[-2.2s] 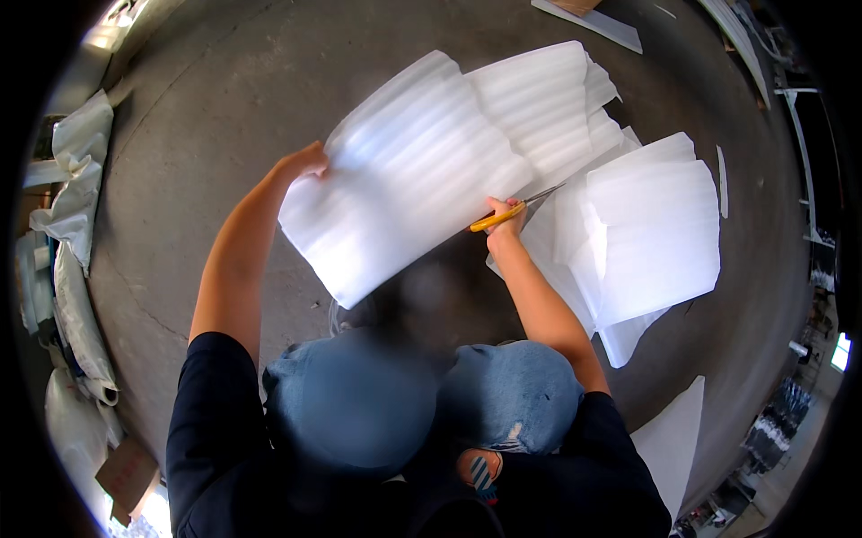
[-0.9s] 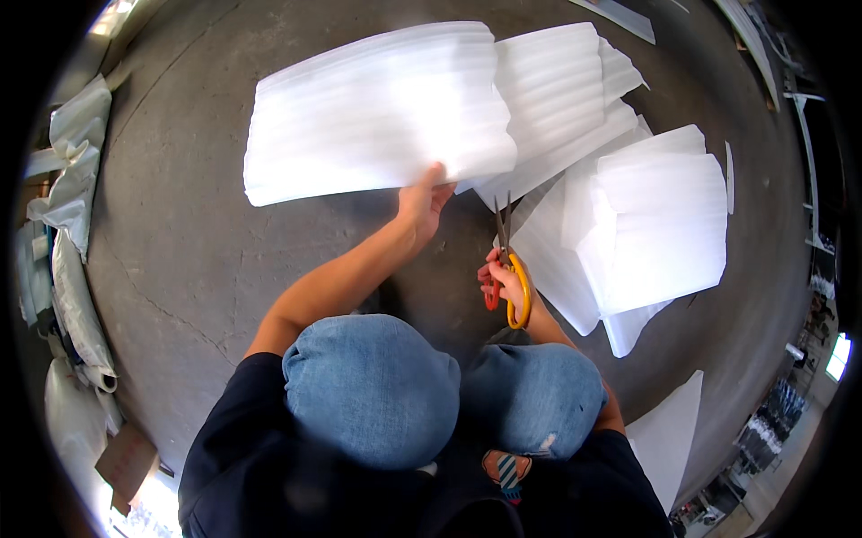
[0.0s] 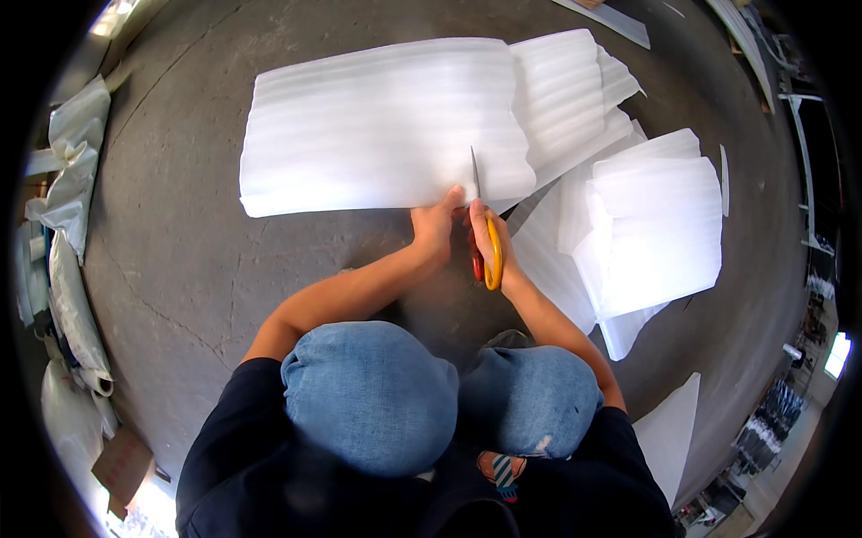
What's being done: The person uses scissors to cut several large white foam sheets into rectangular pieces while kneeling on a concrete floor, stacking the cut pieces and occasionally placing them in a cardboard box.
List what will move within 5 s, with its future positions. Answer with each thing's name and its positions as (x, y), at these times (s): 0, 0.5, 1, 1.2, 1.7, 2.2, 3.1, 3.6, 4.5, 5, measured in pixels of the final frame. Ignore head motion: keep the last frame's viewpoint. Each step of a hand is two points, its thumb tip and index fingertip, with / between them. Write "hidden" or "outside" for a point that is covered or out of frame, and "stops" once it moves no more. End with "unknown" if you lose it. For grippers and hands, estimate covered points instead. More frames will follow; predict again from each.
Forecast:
yellow and red scissors: (482, 222) (478, 211) (480, 199) (481, 192) (467, 153) (409, 156) (367, 151) (385, 142) (378, 145) (397, 117)
white foam sheet: (384, 130) (379, 145) (374, 156) (373, 157) (351, 157) (313, 148) (269, 157) (284, 169) (278, 174) (276, 186)
left hand: (454, 184)/(449, 182) (454, 199)/(450, 196) (455, 209)/(452, 212) (457, 214)/(455, 217) (443, 196)/(439, 193) (358, 194)/(370, 187) (326, 199)/(319, 193) (346, 207)/(338, 201) (333, 209)/(332, 203) (354, 229)/(354, 222)
right hand: (479, 200)/(466, 228) (474, 180)/(467, 220) (468, 169)/(474, 213) (466, 162)/(471, 203) (444, 128)/(460, 167) (385, 161)/(386, 170) (351, 117)/(339, 153) (366, 112)/(364, 157) (367, 104)/(363, 146) (373, 94)/(377, 122)

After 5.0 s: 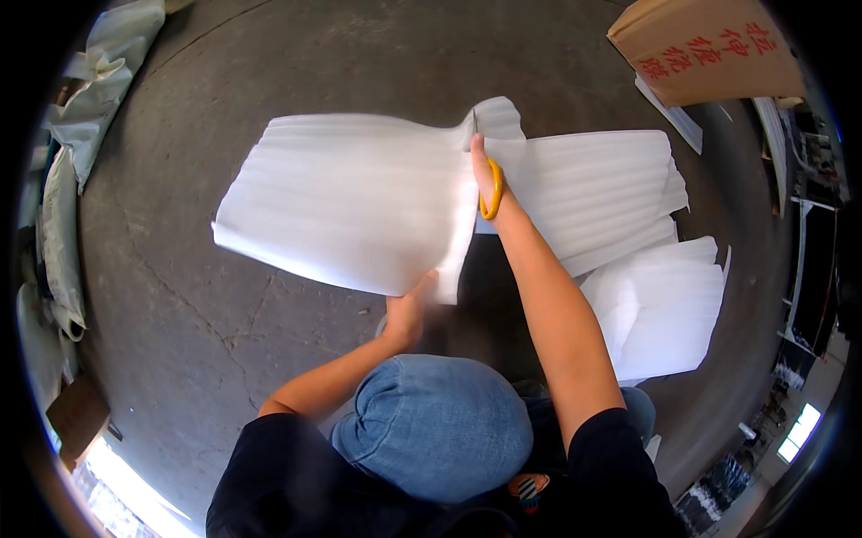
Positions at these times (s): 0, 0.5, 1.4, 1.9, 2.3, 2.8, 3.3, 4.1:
yellow and red scissors: (486, 167) (488, 169) (486, 215) (500, 208) (505, 217) (501, 211) (492, 218) (498, 213)
white foam sheet: (353, 202) (342, 182) (390, 233) (382, 217) (392, 225) (394, 231) (392, 233) (390, 242)
left hand: (431, 274)/(427, 263) (416, 277)/(416, 269) (455, 162)/(463, 145) (444, 112)/(434, 108) (456, 117)/(447, 112) (452, 119)/(441, 124) (444, 131)/(432, 138) (423, 156)/(414, 159)
right hand: (475, 138)/(460, 161) (474, 136)/(469, 173) (472, 217)/(478, 220) (504, 207)/(489, 217) (507, 212)/(490, 222) (504, 211)/(487, 220) (494, 215)/(477, 223) (497, 195)/(488, 216)

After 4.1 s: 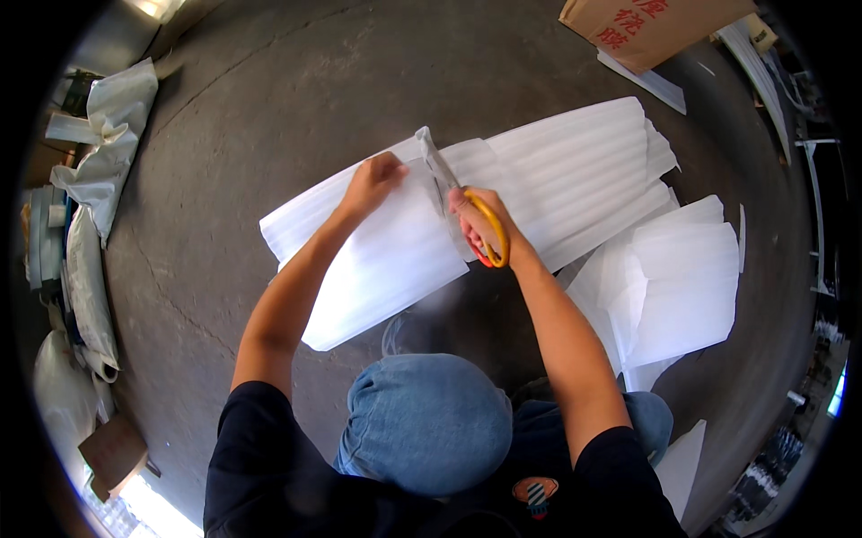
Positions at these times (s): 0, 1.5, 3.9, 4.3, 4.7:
yellow and red scissors: (469, 204) (535, 249) (528, 256) (529, 253) (571, 240)
white foam sheet: (384, 252) (389, 293) (452, 281) (454, 288) (360, 268)
left hand: (400, 168)/(394, 173) (423, 226)/(422, 211) (481, 209)/(476, 214) (486, 218)/(479, 224) (363, 168)/(351, 166)
right hand: (461, 186)/(463, 210) (523, 261)/(518, 261) (527, 261)/(522, 263) (522, 258)/(523, 257) (573, 271)/(551, 243)

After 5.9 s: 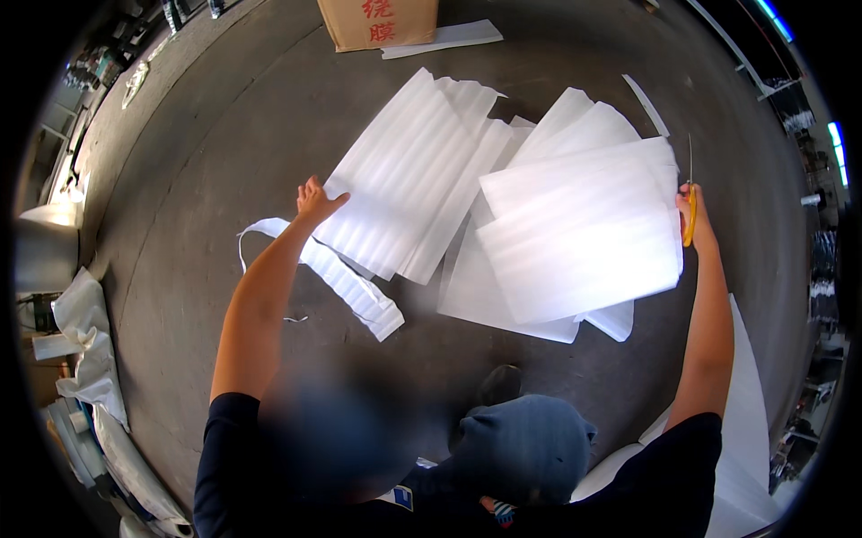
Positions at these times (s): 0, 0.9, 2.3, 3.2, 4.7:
yellow and red scissors: (690, 199) (443, 218) (493, 194) (470, 202) (440, 280)
white foam sheet: (401, 175) (390, 179) (397, 245) (357, 223) (345, 233)
left hand: (343, 199)/(310, 173) (334, 196)/(326, 178) (377, 224)/(383, 193) (380, 219)/(375, 229) (411, 244)/(410, 244)
right hand: (670, 194)/(674, 185) (446, 205)/(453, 203) (453, 210)/(472, 182) (437, 210)/(447, 194) (425, 266)/(430, 278)

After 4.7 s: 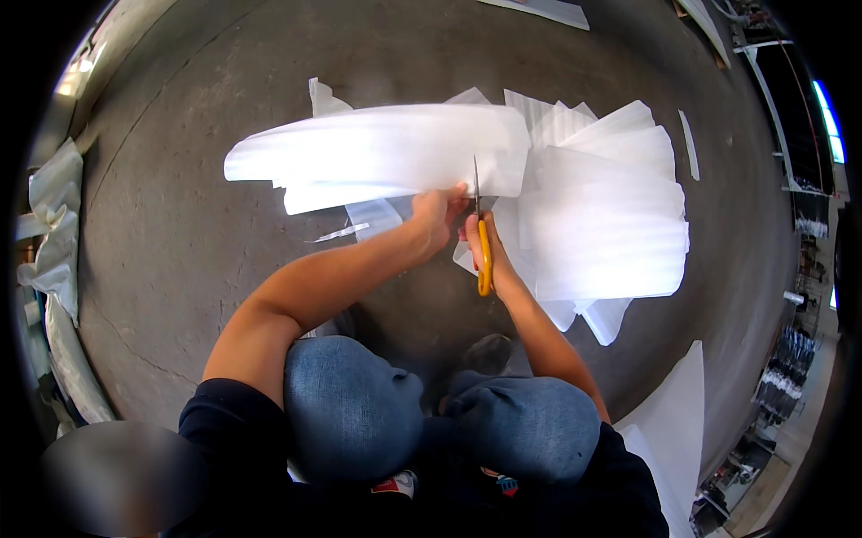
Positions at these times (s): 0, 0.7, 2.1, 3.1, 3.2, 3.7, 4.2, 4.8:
yellow and red scissors: (481, 231) (484, 214) (505, 258) (500, 260) (502, 258) (496, 261) (493, 251) (505, 266)
white foam sheet: (384, 151) (381, 157) (391, 234) (384, 236) (387, 236) (390, 245) (389, 248) (399, 252)
left hand: (460, 184)/(458, 185) (467, 189)/(465, 198) (447, 186)/(451, 163) (425, 191)/(415, 172) (429, 193)/(419, 172) (437, 207)/(426, 178) (446, 196)/(419, 170) (453, 196)/(430, 180)
right hand: (473, 212)/(468, 225) (484, 185)/(468, 217) (482, 262)/(501, 249) (501, 267)/(484, 247) (497, 266)/(489, 246) (484, 261)/(481, 256) (476, 251)/(487, 270) (497, 269)/(493, 272)

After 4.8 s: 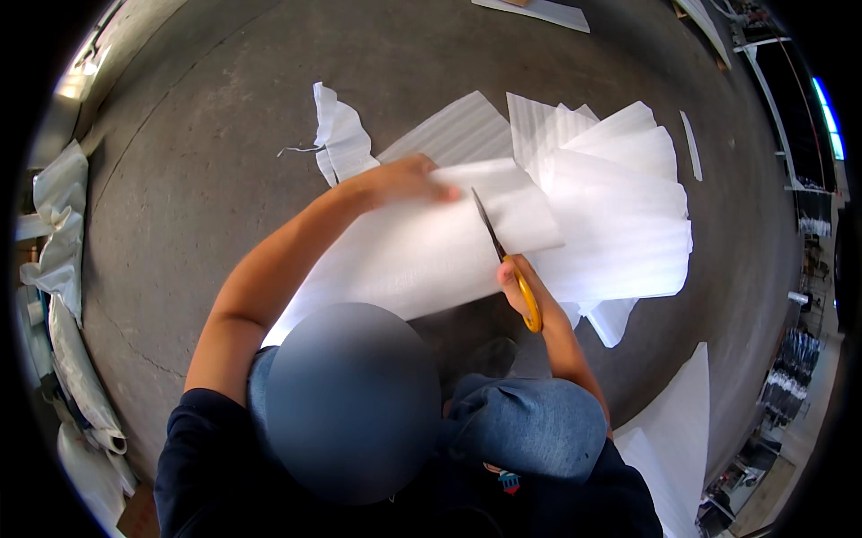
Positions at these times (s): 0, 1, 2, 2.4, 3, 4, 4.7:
yellow and red scissors: (509, 265) (563, 228) (447, 311) stops
white foam sheet: (404, 253) (372, 219) (365, 178) (628, 184) (694, 251) (694, 251) (627, 224)
white foam sheet: (451, 132) (451, 132) (451, 132) (451, 132) (451, 132) (540, 116) (528, 94)
left hand: (458, 196)/(435, 182) (399, 139)/(394, 136) (284, 177)/(284, 154) (515, 109)/(505, 68) (452, 219)/(455, 206) (491, 110)/(508, 101) (471, 69)/(479, 61)
right hand: (501, 268)/(498, 273) (532, 245)/(538, 220) (395, 235)/(389, 240) (678, 254)/(677, 248) (661, 284)/(670, 291) (567, 270)/(592, 262) (614, 130)/(622, 115)

